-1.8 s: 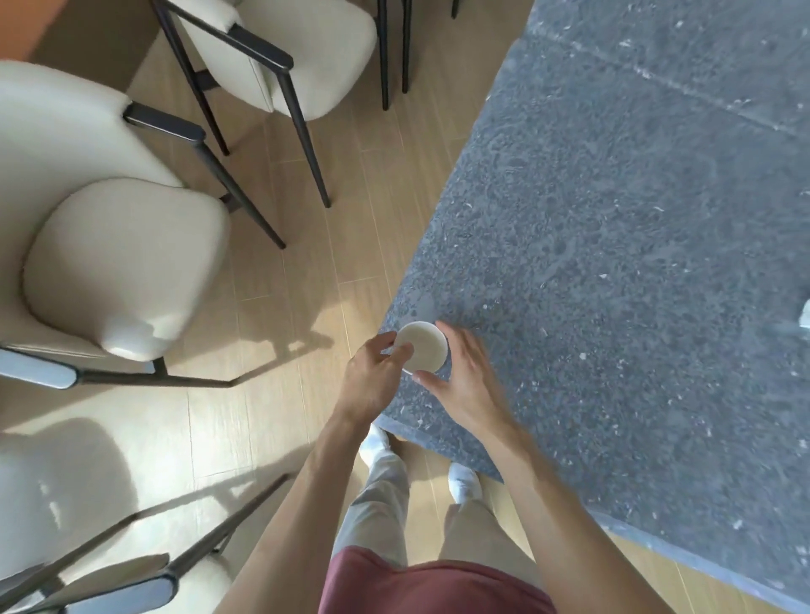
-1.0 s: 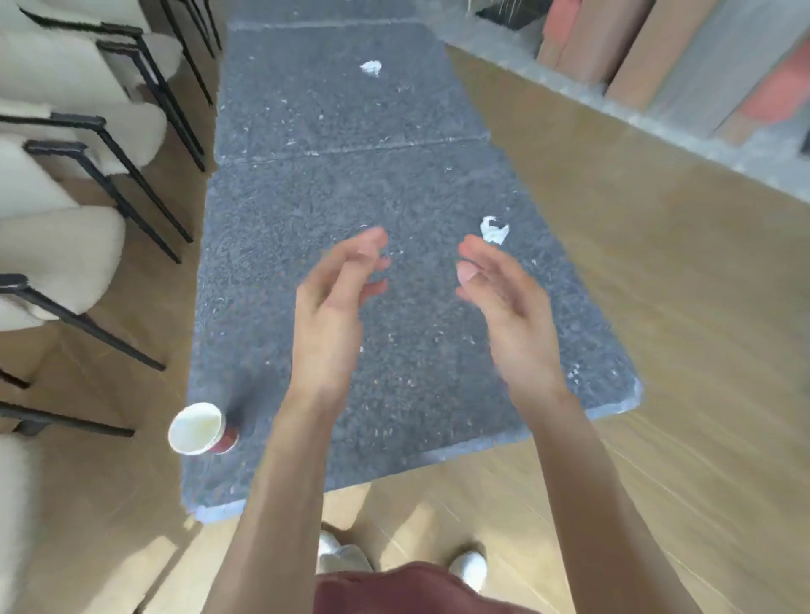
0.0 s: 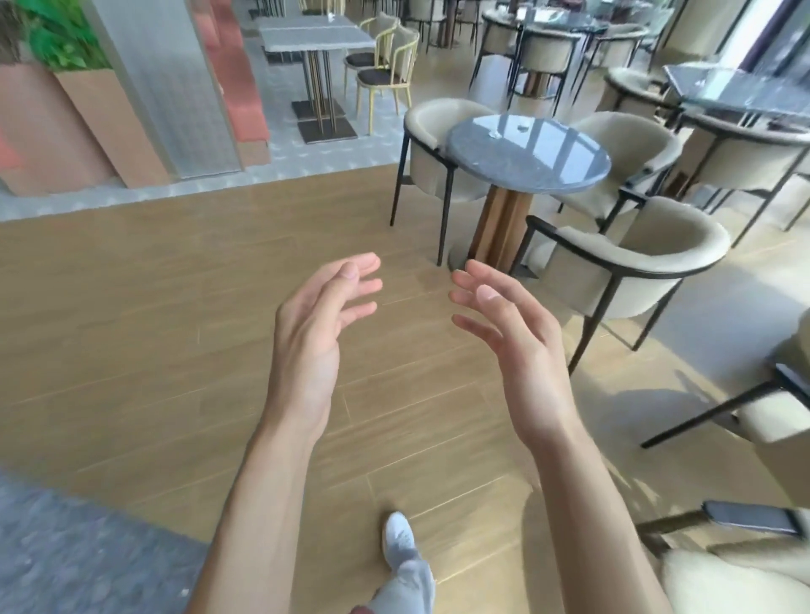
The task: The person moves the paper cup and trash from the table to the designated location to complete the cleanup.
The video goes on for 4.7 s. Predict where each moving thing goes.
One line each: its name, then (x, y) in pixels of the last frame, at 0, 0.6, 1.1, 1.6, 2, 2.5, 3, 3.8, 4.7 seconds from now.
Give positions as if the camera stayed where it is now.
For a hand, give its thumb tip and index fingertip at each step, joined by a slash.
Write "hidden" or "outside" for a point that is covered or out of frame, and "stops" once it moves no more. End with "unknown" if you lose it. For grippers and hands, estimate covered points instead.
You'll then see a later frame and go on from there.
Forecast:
left hand: (347, 273)/(376, 261) (366, 85)/(381, 88) (335, 11)/(342, 16) outside outside outside outside outside outside
right hand: (483, 291)/(466, 265) (436, 100)/(427, 101) (369, 17)/(359, 19) outside outside outside outside outside outside

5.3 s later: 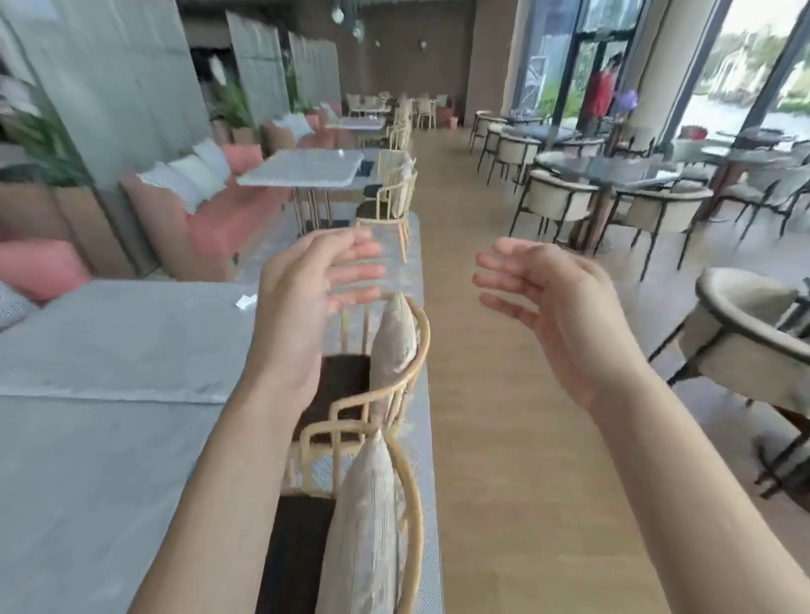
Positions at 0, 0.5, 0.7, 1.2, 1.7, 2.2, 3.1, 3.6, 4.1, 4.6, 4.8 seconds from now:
left hand: (353, 236)/(374, 243) (489, 91)/(497, 101) (514, 70)/(524, 77) (487, 70)/(495, 75) (481, 29)/(486, 33) (441, 43)/(447, 47) (433, 68)/(437, 70) (421, 69)/(424, 71) (435, 75)/(438, 76) stops
right hand: (514, 258)/(491, 253) (563, 105)/(547, 112) (559, 76)/(548, 79) (527, 71)/(515, 73) (509, 39)/(504, 37) (476, 45)/(471, 44) (464, 68)/(460, 67) (446, 69)/(443, 69) (457, 76)/(454, 76) stops

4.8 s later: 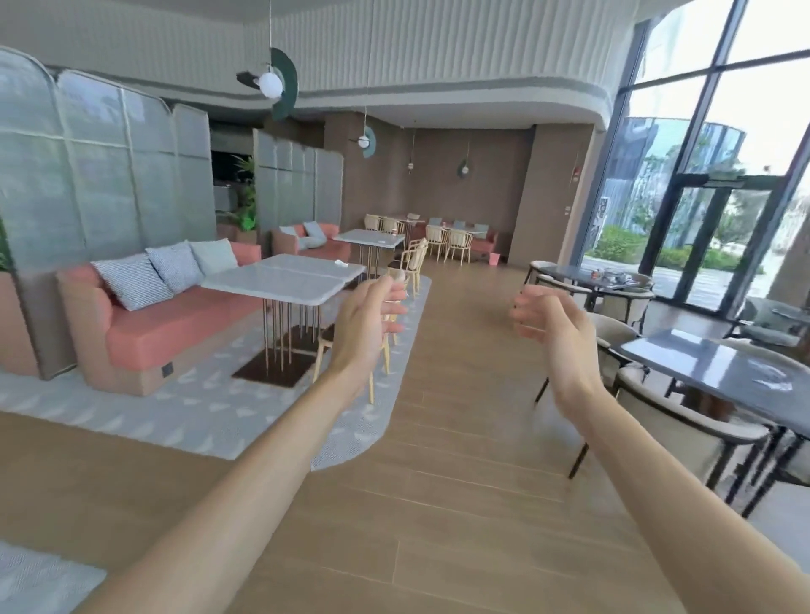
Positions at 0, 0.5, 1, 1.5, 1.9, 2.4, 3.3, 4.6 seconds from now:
left hand: (381, 278)/(404, 288) (471, 229)/(480, 236) (484, 204)/(488, 213) (462, 203)/(466, 208) (466, 208)/(470, 211) (468, 201)/(471, 203) (470, 202)/(472, 203) (456, 201)/(458, 202)
right hand: (535, 304)/(514, 297) (535, 242)/(527, 240) (509, 220)/(505, 221) (482, 211)/(479, 210) (483, 212)/(479, 209) (482, 206)/(479, 204) (484, 205)/(481, 204) (466, 202)/(465, 202)

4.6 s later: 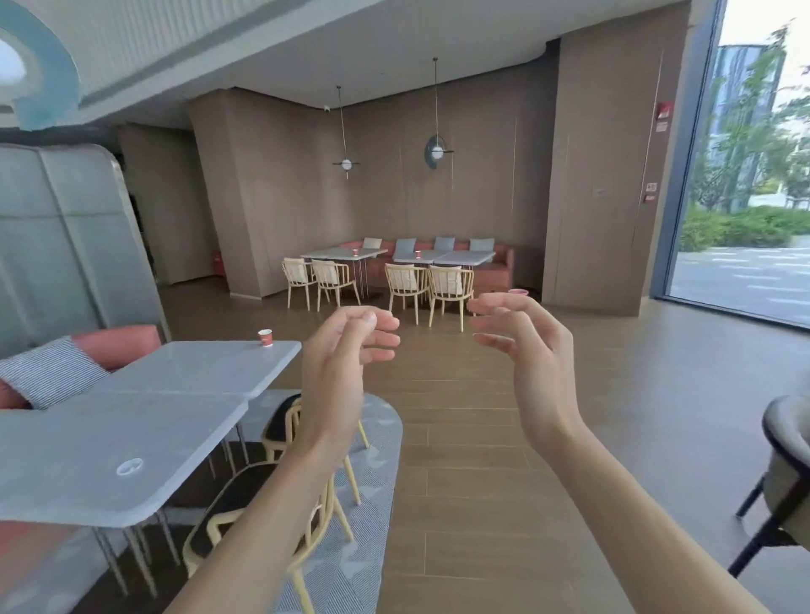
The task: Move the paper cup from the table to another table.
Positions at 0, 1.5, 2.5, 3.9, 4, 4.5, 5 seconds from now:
red paper cup: (266, 338) (266, 338) (266, 338) (276, 316) (285, 307) (358, 277) (388, 269)
left hand: (367, 322)/(393, 324) (359, 246)/(363, 246) (285, 274)/(286, 273) (279, 310)/(277, 310) (289, 302)/(287, 304) (372, 272)/(366, 274) (421, 258)/(417, 260)
right hand: (499, 318)/(474, 306) (384, 245)/(379, 245) (293, 263)/(290, 263) (285, 313)/(272, 317) (294, 305)/(281, 308) (364, 275)/(357, 277) (391, 266)/(387, 267)

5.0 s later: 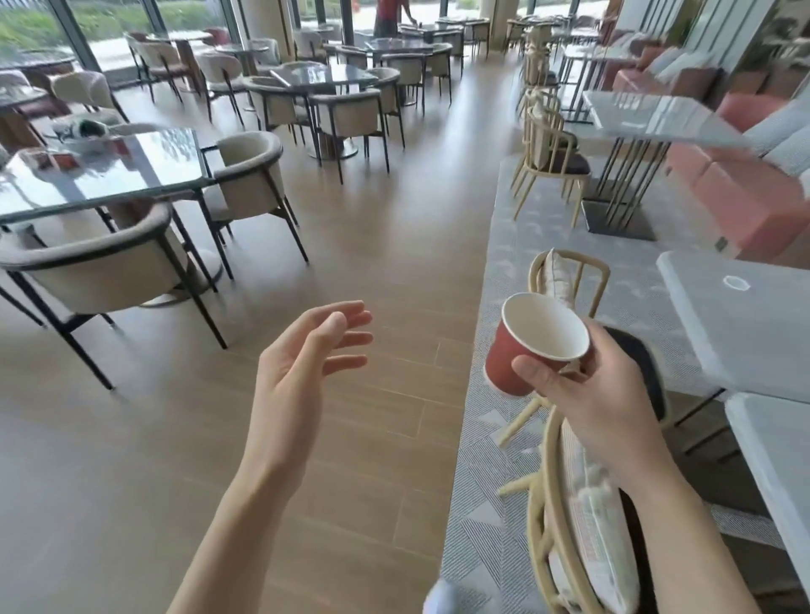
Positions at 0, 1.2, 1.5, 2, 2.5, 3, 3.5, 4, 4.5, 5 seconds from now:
red paper cup: (534, 343) (381, 107) (379, 80) (415, 58) (441, 63) (456, 36) (474, 25) (477, 31) (485, 21) (496, 13)
left hand: (333, 320)/(366, 309) (319, 89)/(334, 94) (330, 62)/(342, 66) (374, 41)/(383, 43) (406, 45)/(412, 46) (433, 29)/(438, 33) (452, 16)/(455, 18) (461, 21)/(464, 24) (469, 11)/(472, 14) (483, 3)/(484, 5)
right hand: (518, 363)/(538, 314) (371, 108)/(390, 106) (370, 82)/(386, 80) (410, 59)/(420, 56) (435, 63)/(446, 63) (451, 37)/(460, 36) (469, 25)/(478, 24) (474, 32)/(481, 29) (481, 22)/(490, 20) (493, 14)/(499, 12)

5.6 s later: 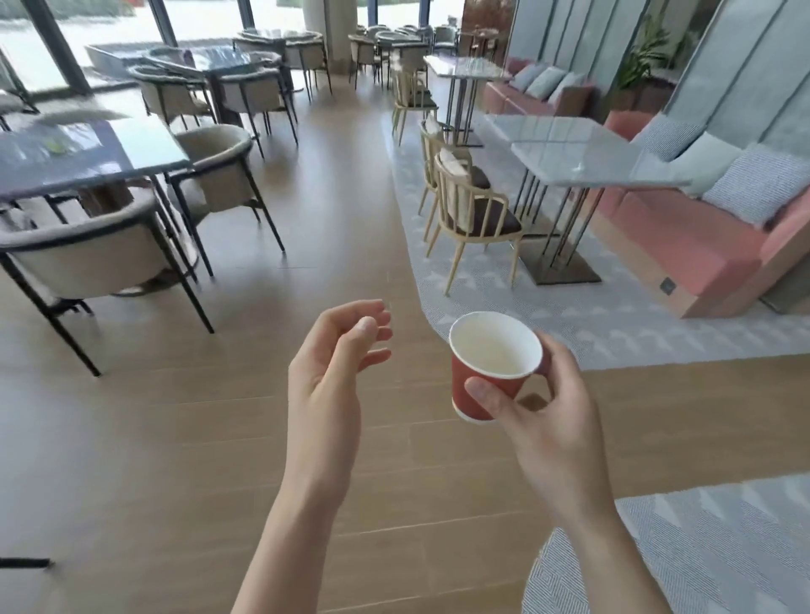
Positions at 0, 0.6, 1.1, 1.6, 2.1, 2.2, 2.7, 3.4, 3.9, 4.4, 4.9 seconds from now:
red paper cup: (492, 363) (419, 152) (389, 107) (369, 61) (367, 46) (368, 39) (360, 44) (357, 29) (358, 19) (352, 12) (359, 14)
left hand: (366, 329)/(388, 313) (362, 140)/(368, 143) (344, 85)/(348, 90) (332, 44)/(337, 49) (344, 35)/(346, 39) (344, 31)/(346, 34) (339, 36)/(341, 39) (341, 25)/(344, 26) (342, 17)/(344, 18) (340, 6)/(342, 7) (349, 7)/(350, 7)
right hand: (475, 389)/(514, 335) (410, 158)/(427, 143) (383, 108)/(394, 103) (363, 61)/(375, 58) (363, 43)/(371, 44) (363, 38)/(372, 36) (356, 44)/(363, 43) (353, 28)/(360, 29) (356, 17)/(360, 19) (349, 10)/(355, 11) (357, 13)/(361, 13)

